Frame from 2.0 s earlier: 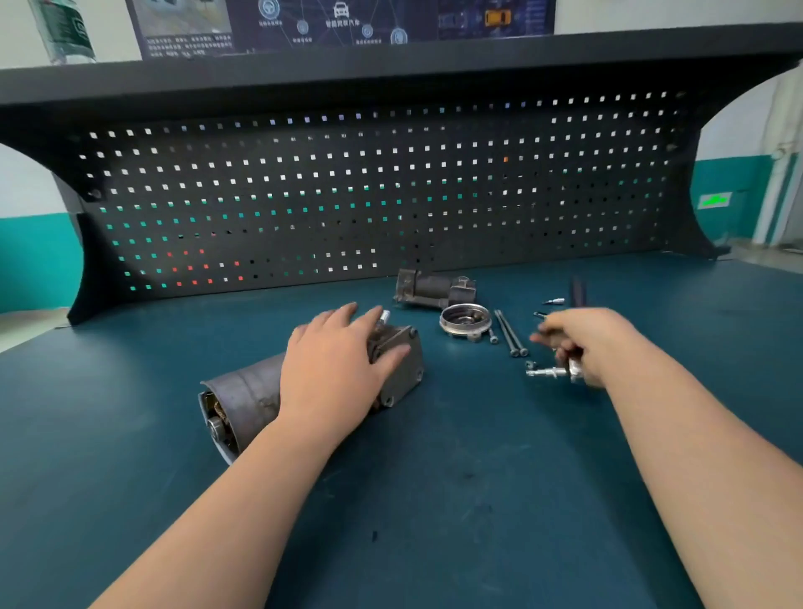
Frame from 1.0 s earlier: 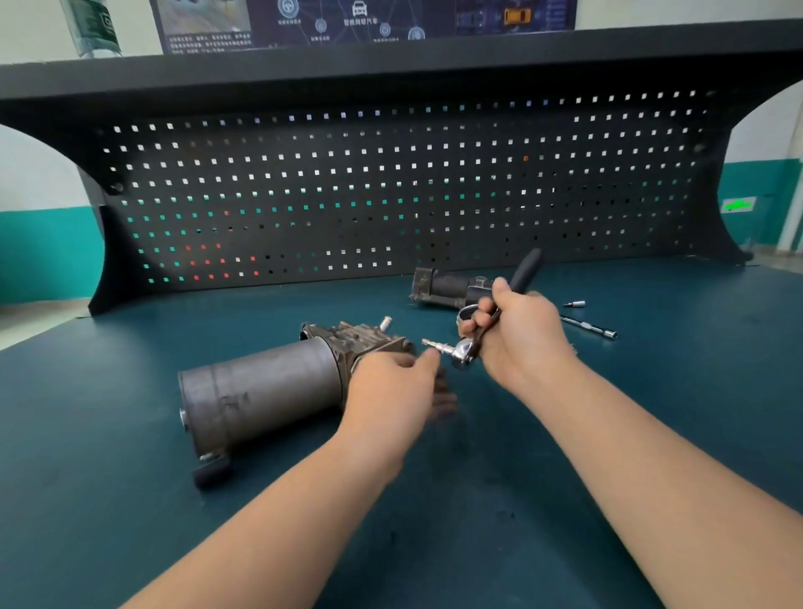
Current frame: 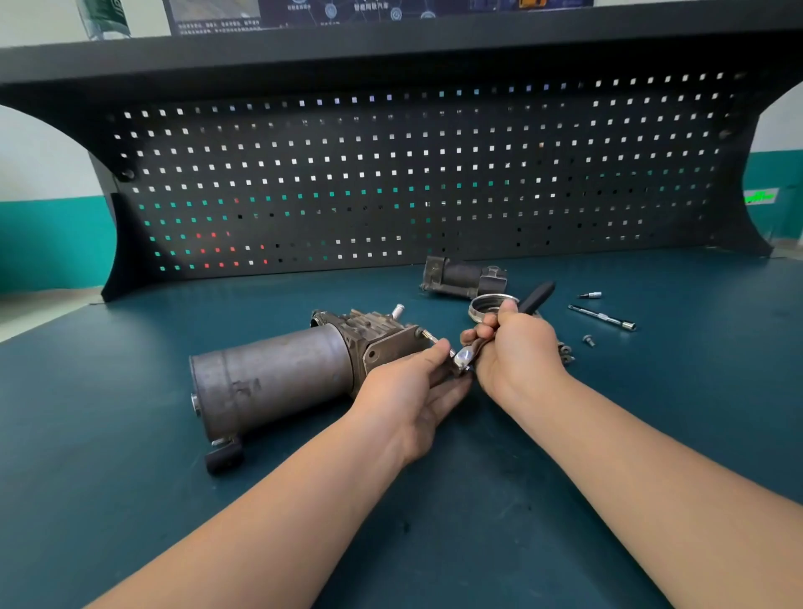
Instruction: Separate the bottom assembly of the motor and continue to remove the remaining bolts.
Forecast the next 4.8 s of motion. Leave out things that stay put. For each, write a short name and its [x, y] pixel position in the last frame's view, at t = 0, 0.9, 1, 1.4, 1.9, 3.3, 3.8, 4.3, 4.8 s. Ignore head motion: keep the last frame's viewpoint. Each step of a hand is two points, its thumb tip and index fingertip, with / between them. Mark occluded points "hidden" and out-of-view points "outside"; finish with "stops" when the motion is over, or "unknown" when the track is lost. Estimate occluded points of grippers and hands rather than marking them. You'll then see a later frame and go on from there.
ratchet wrench with black handle: [501, 326] [493, 307] [489, 296] [465, 280] [478, 285] [488, 298] [481, 287] [491, 308] [489, 317]
left hand: [453, 347]/[460, 352] [440, 332]/[447, 342] [443, 327]/[450, 336] [445, 326]/[456, 335] [446, 322]/[458, 335] [446, 324]/[463, 335] [444, 323]/[462, 333] [445, 323]/[463, 338] [446, 325]/[467, 340]
right hand: [504, 303]/[493, 306] [482, 285]/[482, 297] [479, 272]/[478, 287] [449, 258]/[454, 270] [470, 257]/[469, 275] [484, 279]/[482, 278] [479, 267]/[481, 268] [488, 291]/[486, 294] [489, 306]/[480, 307]

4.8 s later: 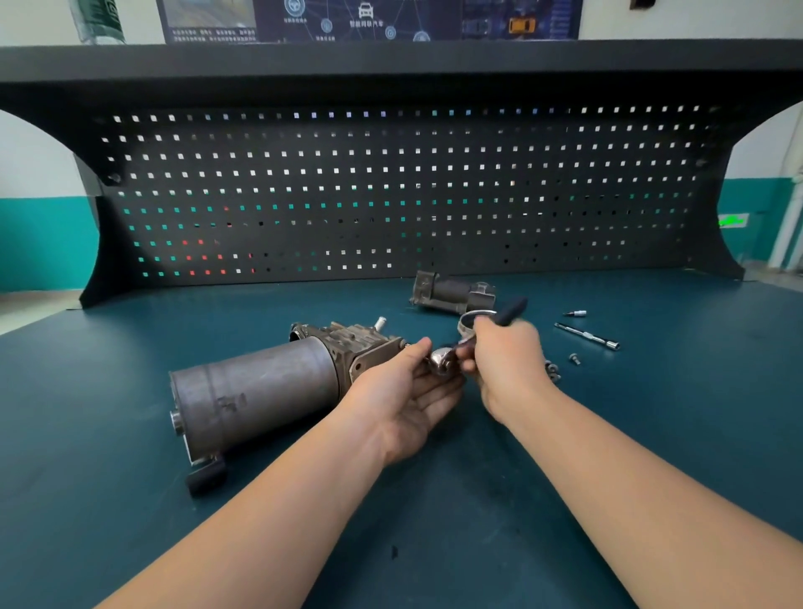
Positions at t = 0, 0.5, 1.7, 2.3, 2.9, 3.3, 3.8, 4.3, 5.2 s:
ratchet wrench with black handle: [479, 335] [477, 350] [449, 301] [449, 300] [445, 297] [482, 330] [425, 302] [471, 309] [480, 328]
right hand: [479, 324]/[470, 325] [482, 344]/[471, 335] [435, 288]/[445, 286] [431, 297]/[442, 291] [429, 291]/[437, 285] [476, 319]/[470, 314] [409, 307]/[414, 295] [464, 290]/[468, 293] [473, 312]/[475, 313]

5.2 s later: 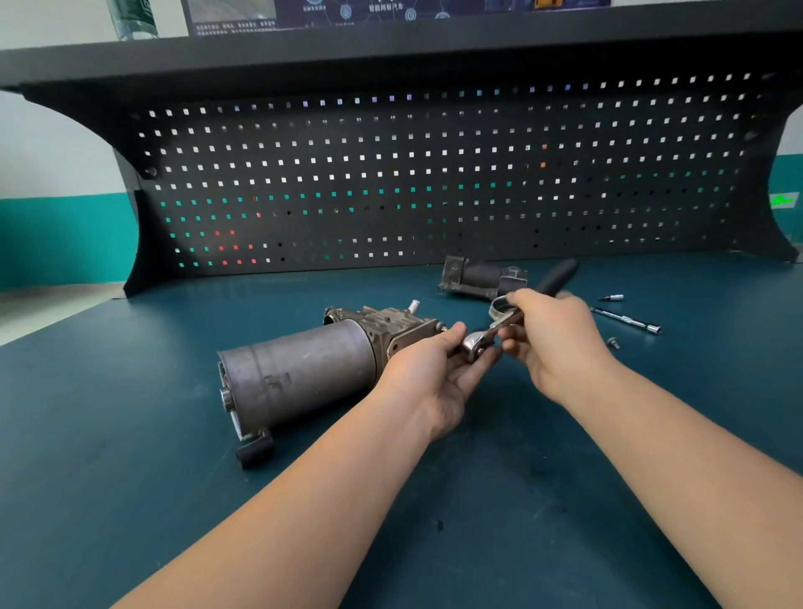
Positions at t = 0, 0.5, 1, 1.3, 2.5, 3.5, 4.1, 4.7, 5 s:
ratchet wrench with black handle: [517, 309] [516, 304] [487, 272] [512, 334] [467, 275] [507, 344] [514, 301] [500, 282] [512, 331]
right hand: [510, 294]/[512, 295] [510, 285]/[506, 290] [471, 262]/[473, 227] [508, 320]/[504, 321] [448, 279]/[448, 265] [507, 325]/[504, 318] [509, 284]/[512, 281] [483, 270]/[496, 249] [507, 313]/[503, 312]

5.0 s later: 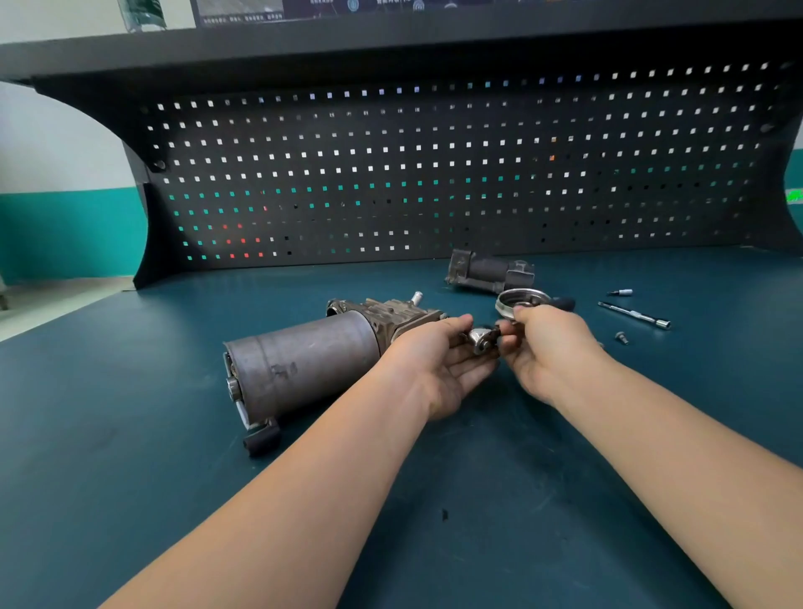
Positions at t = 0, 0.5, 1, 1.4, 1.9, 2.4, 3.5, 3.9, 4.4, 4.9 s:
ratchet wrench with black handle: [518, 324] [516, 283] [496, 265] [520, 308] [518, 300] [498, 269] [501, 267] [515, 285] [469, 267] [508, 275]
right hand: [513, 306]/[510, 306] [507, 266]/[515, 261] [477, 258]/[485, 229] [511, 289]/[513, 292] [511, 279]/[513, 283] [481, 263]/[492, 248] [487, 261]/[491, 245] [506, 268]/[507, 272] [454, 278]/[452, 254] [492, 263]/[494, 273]

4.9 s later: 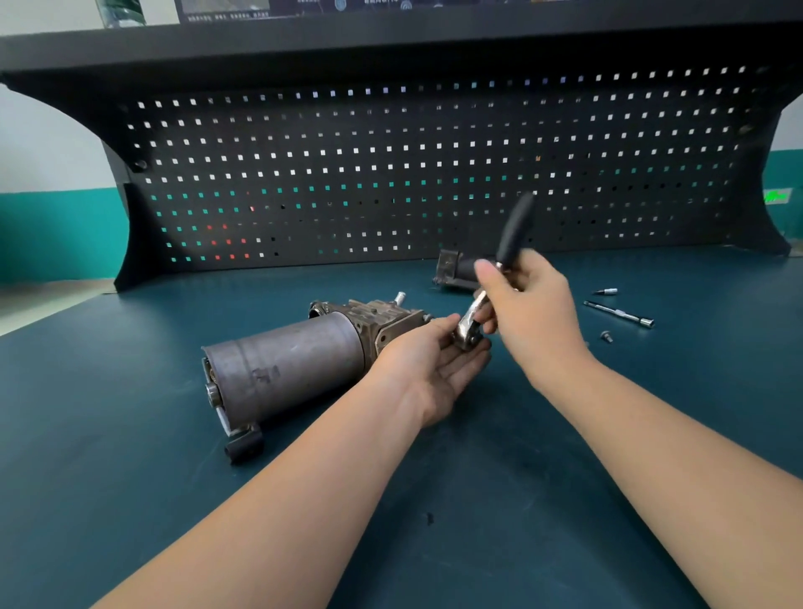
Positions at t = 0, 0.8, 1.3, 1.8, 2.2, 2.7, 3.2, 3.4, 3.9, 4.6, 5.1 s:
ratchet wrench with black handle: [493, 275] [452, 268] [501, 289] [502, 324] [446, 271] [505, 304] [509, 307] [519, 309] [619, 273] [611, 293] [638, 314]
short cover bolt: [427, 318] [428, 319] [426, 318] [426, 318] [425, 321] [431, 324] [432, 327] [432, 328] [433, 329] [432, 324] [443, 327]
left hand: [467, 322]/[478, 330] [466, 319]/[480, 325] [463, 323]/[473, 333] [460, 327]/[466, 335] [461, 322]/[475, 325] [441, 310]/[456, 325] [435, 313]/[456, 319] [438, 316]/[459, 321] [441, 320]/[447, 331] [438, 319]/[441, 329] [435, 325]/[443, 331]
right hand: [477, 264]/[479, 273] [438, 278]/[446, 279] [490, 272]/[488, 284] [496, 306]/[495, 302] [432, 285]/[442, 288] [491, 295]/[489, 298] [501, 297]/[494, 300] [513, 304]/[510, 305] [608, 277]/[613, 264] [611, 298]/[601, 294] [626, 330]/[632, 320]

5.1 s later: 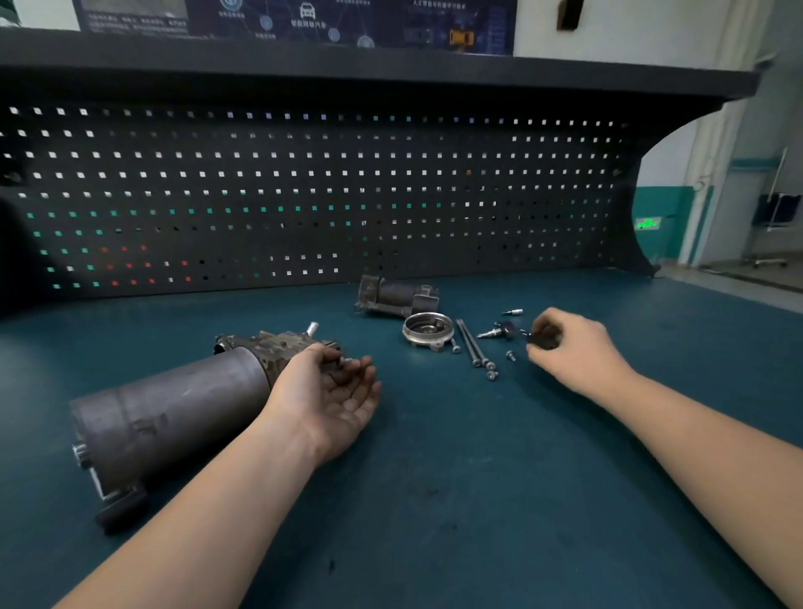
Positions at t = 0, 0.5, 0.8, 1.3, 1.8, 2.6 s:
grey cylindrical motor assembly: [216, 398] [216, 398] [216, 398] [205, 400] [201, 396] [198, 404]
square metal cover plate: hidden hidden hidden [319, 388] [323, 362] [465, 315]
short cover bolt: [348, 362] [344, 360] [391, 320] [441, 331] [483, 340] hidden
left hand: [349, 355]/[355, 362] [354, 361]/[367, 364] [359, 327]/[384, 351] [325, 338]/[288, 346] [317, 335]/[296, 331] [313, 376]/[307, 327]
right hand: [526, 349]/[530, 341] [345, 341]/[355, 363] [389, 312]/[389, 321] [477, 321]/[488, 330] [269, 399]/[328, 366] [418, 314]/[469, 308]

